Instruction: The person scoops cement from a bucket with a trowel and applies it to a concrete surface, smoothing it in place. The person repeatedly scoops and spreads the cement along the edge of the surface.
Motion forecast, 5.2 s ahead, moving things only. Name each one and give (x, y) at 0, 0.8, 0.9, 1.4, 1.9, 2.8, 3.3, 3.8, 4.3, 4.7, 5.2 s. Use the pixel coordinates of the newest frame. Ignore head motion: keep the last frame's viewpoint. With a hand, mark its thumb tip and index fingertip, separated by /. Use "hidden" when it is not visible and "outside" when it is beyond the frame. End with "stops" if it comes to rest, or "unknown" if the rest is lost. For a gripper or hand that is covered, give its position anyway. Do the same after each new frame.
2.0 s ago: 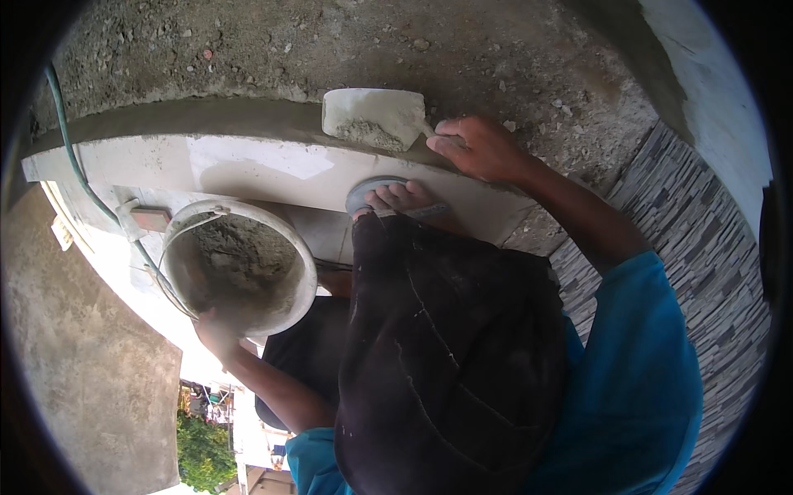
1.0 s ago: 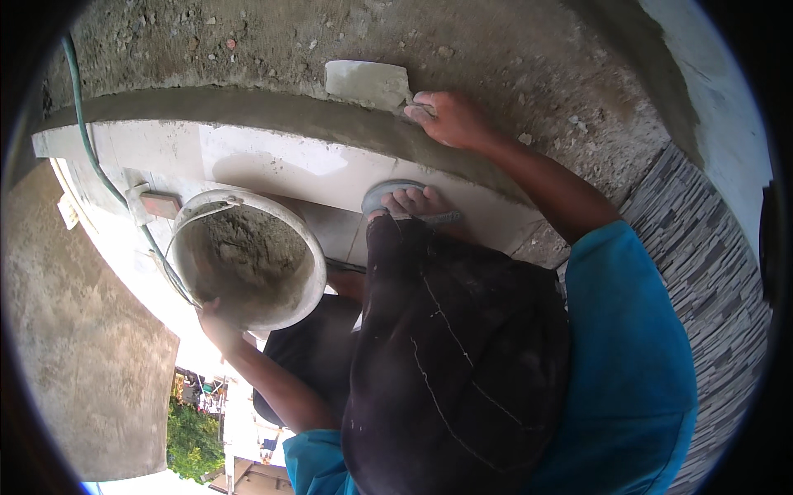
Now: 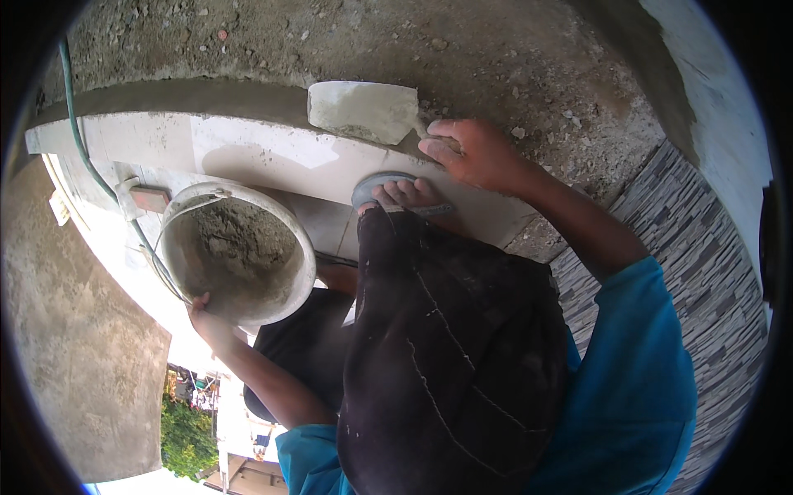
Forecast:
metal trowel with wooden handle: (374, 114) (321, 66) (329, 71) (320, 89) (332, 122) (292, 72) (267, 87) (303, 80) (239, 153) (267, 172) (451, 231)
white bucket of cement: (237, 254) (236, 255) (239, 253) (238, 255) (237, 255) (236, 254) (239, 251) (243, 245) (245, 236) stops
left hand: (203, 299)/(207, 290) (206, 298)/(211, 293) (206, 298)/(210, 291) (206, 299)/(208, 290) (203, 299)/(205, 291) (200, 296)/(202, 287) (199, 287)/(205, 278) (203, 286)/(200, 277) (209, 284)/(194, 263) (207, 271)/(197, 248) (212, 268)/(203, 246)
right hand: (422, 147)/(430, 143) (354, 96)/(365, 83) (356, 98)/(369, 84) (364, 116)/(369, 107) (385, 161)/(391, 152) (322, 95)/(336, 88) (312, 114)/(322, 104) (340, 106)/(353, 89) (317, 224)/(320, 190) (326, 248)/(333, 218) (448, 289)/(455, 269)

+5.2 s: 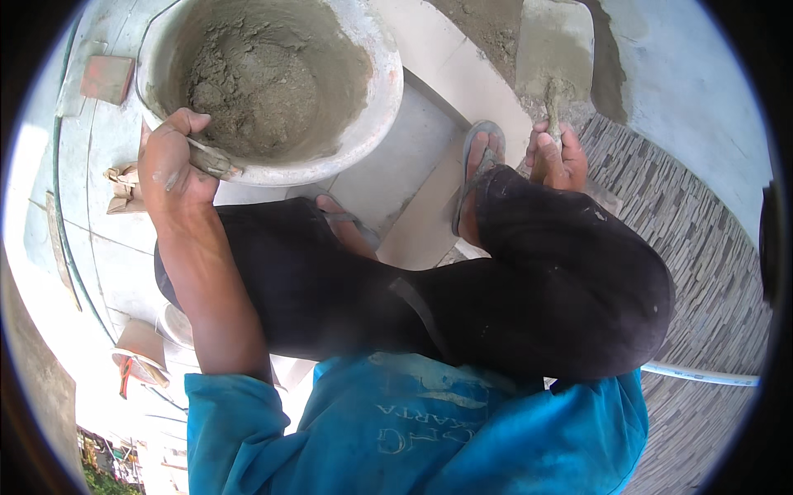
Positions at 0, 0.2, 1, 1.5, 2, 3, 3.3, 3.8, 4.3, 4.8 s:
metal trowel with wooden handle: (555, 62) (571, 61) (512, 65) (431, 33) (386, 28) (416, 35) outside outside (384, 27) (414, 32)
white bucket of cement: (270, 77) (271, 82) (247, 102) (205, 142) (199, 167) (225, 141) (220, 137) (227, 127) (226, 133) (222, 132)
left hand: (198, 114)/(188, 95) (196, 134)/(173, 99) (125, 185)/(139, 176) (119, 189)/(120, 181) (99, 190)/(117, 184) (97, 145)/(129, 138) (94, 143)/(127, 128) (106, 128)/(140, 110) (96, 135)/(134, 126) (98, 126)/(134, 115)
right hand: (543, 130)/(538, 121) (554, 97)/(544, 92) (520, 101)/(520, 100) (453, 59)/(451, 60) (413, 47)/(413, 52) (454, 57)/(453, 63) (514, 36)/(502, 30) (459, 35)/(456, 29) (411, 52)/(409, 48) (455, 61)/(449, 58)

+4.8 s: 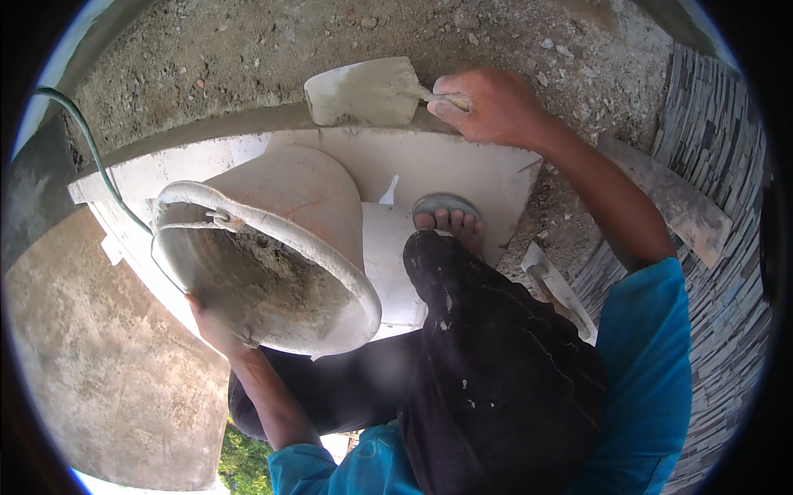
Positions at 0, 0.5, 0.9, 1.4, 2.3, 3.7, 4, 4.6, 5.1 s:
metal trowel with wooden handle: (374, 94) (254, 230) (414, 69) (398, 83) (432, 85) (468, 95) (480, 101) (272, 333) (523, 94)
white bucket of cement: (270, 251) (286, 265) (264, 239) (260, 243) (259, 244) (260, 244) (259, 242) (257, 217) (262, 239)
left hand: (186, 296)/(205, 272) (179, 291)/(195, 266) (182, 286)/(202, 266) (177, 290)/(199, 266) (177, 290)/(199, 262) (180, 290)/(196, 265) (180, 287)/(195, 259) stops
right hand: (439, 106)/(441, 92) (424, 237)/(428, 167) (456, 84)/(464, 83) (444, 101)/(450, 93) (476, 93)/(483, 92) (514, 109)/(518, 107) (533, 117)/(538, 115) (417, 321)/(424, 285) (562, 116)/(567, 109)

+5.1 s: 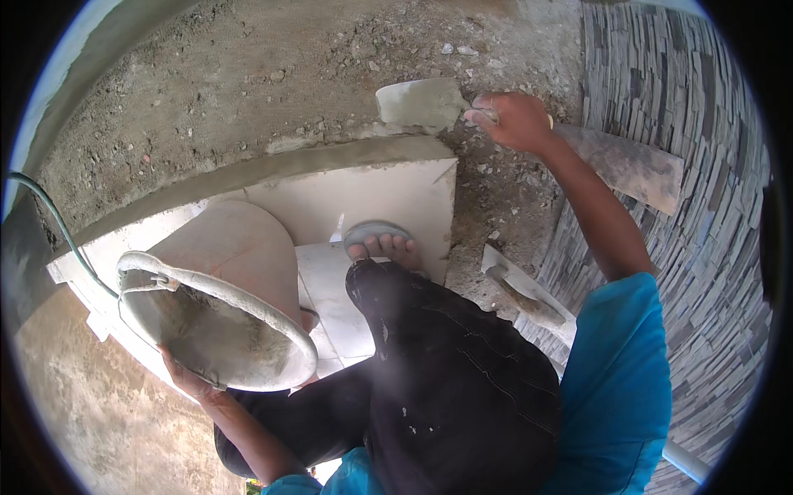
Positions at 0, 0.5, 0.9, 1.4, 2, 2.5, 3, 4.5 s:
metal trowel with wooden handle: (429, 105) (424, 115) (427, 119) (425, 108) (437, 118) (441, 121) (404, 113) (431, 126)
right hand: (470, 115)/(477, 107) (462, 124)/(471, 119) (474, 131)/(485, 129) (469, 116)/(479, 111) (479, 122)/(488, 119) (490, 124)/(498, 120) (443, 110)/(457, 112) (486, 135)/(498, 134)

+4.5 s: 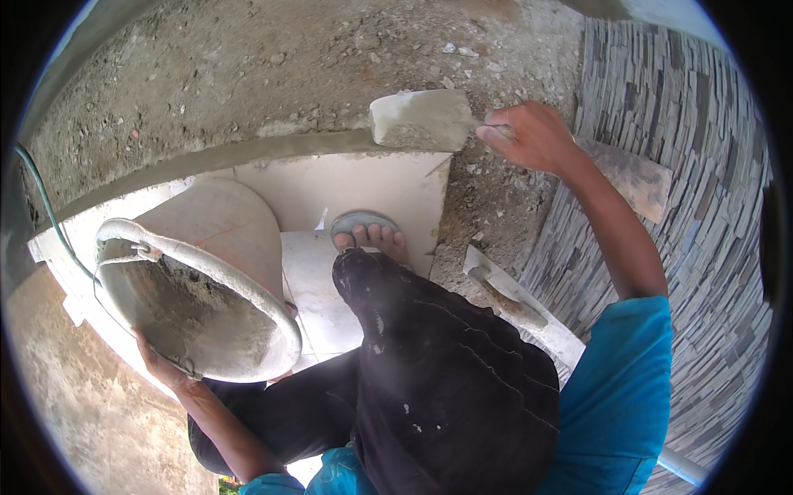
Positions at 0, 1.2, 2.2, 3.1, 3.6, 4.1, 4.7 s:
metal trowel with wooden handle: (430, 120) (384, 91) (354, 125) (368, 100) (385, 117) (412, 107) (442, 98)
left hand: (135, 331)/(143, 311) (132, 332)/(144, 302) (130, 333)/(141, 306) (131, 331)/(143, 305) (132, 330)/(142, 306) (148, 327)/(154, 307) (132, 354)/(127, 322)
right hand: (484, 133)/(495, 133) (428, 112)/(431, 98) (415, 145)/(417, 127) (419, 116)/(422, 104) (442, 137)/(444, 124) (456, 124)/(458, 109) (496, 129)/(497, 114)

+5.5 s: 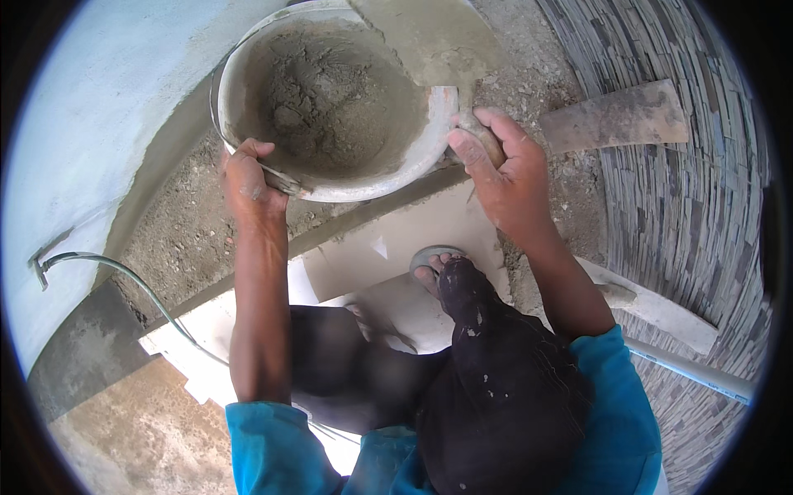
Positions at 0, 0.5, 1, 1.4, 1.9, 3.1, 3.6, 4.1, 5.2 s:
metal trowel with wooden handle: (440, 47) (614, 246) (593, 217) (507, 180) (486, 174) (495, 129) (491, 197) (493, 209) (532, 184)
white bucket of cement: (335, 101) (421, 81) (384, 81) (366, 101) (390, 110) stops
left hand: (267, 147)/(253, 127) (373, 111)/(355, 89) (331, 121)/(326, 107) (313, 148)/(280, 145) (427, 270)/(429, 226) (425, 269)/(433, 223) (426, 265)/(437, 216) stops
right hand: (454, 138)/(464, 126) (583, 307)/(567, 278) (569, 273)/(565, 264) (516, 214)/(516, 211) (492, 204)/(491, 210) (482, 206)/(486, 191) (498, 230)/(494, 232) (499, 247)/(495, 245) (521, 228)/(518, 220)

